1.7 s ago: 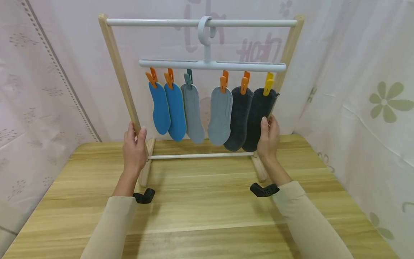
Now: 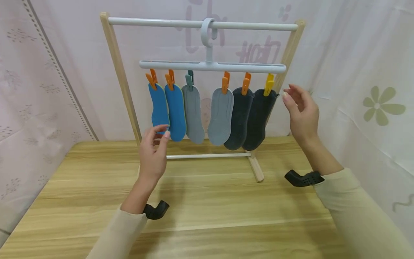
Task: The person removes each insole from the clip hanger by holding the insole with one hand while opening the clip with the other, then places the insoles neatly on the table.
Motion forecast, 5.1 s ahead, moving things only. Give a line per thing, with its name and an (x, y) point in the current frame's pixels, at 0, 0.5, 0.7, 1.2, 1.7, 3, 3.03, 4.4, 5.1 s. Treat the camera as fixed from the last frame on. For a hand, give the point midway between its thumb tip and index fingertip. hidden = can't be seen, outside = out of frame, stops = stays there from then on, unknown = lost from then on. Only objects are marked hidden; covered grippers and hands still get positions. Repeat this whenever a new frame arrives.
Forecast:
dark gray insole: (258, 119) (258, 119) (258, 119) (258, 119) (256, 118) (258, 127) (258, 127) (259, 139) (253, 156)
left hand: (175, 129) (233, 151) (244, 155) (252, 152) (249, 146) (261, 151) (262, 151) (263, 168) (261, 173)
right hand: (293, 90) (278, 80) (276, 78) (273, 79) (273, 79) (272, 79) (271, 79) (270, 76) (269, 76)

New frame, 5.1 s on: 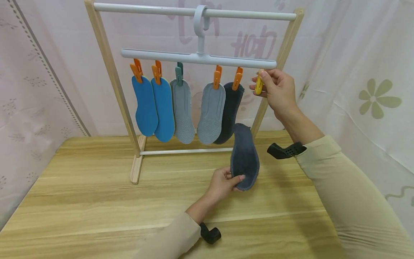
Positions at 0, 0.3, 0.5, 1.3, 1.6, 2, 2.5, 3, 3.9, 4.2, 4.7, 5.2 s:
dark gray insole: (245, 158) (245, 163) (246, 166) (246, 172) (246, 172) (246, 173) (246, 173) (246, 175) (244, 176) (246, 175) stops
left hand: (251, 174) (252, 177) (252, 179) (254, 184) (254, 184) (253, 186) (254, 189) (250, 194) (243, 192) (242, 187) (237, 157) (229, 147)

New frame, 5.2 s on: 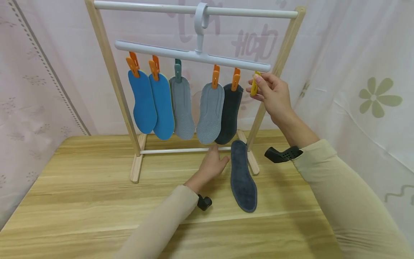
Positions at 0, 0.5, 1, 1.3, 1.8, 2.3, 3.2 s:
dark gray insole: (230, 114) (230, 114) (227, 114) (229, 117) (234, 122) (236, 127) (234, 133)
left hand: (228, 148) (224, 144) (227, 136) (227, 138) (239, 145) (247, 153) (242, 160)

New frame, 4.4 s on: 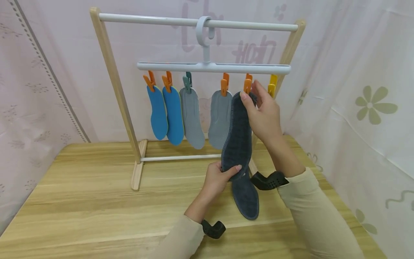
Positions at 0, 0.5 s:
right hand: (255, 86) (250, 78)

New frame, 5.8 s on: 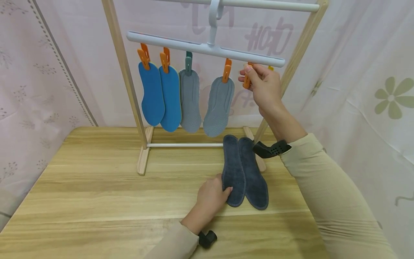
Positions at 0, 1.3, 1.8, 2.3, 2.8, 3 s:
light gray insole: (219, 107) (219, 107) (222, 112) (226, 121) (222, 121) (221, 123)
left hand: (234, 183) (215, 137) (219, 135) (230, 144) (226, 145) (225, 145)

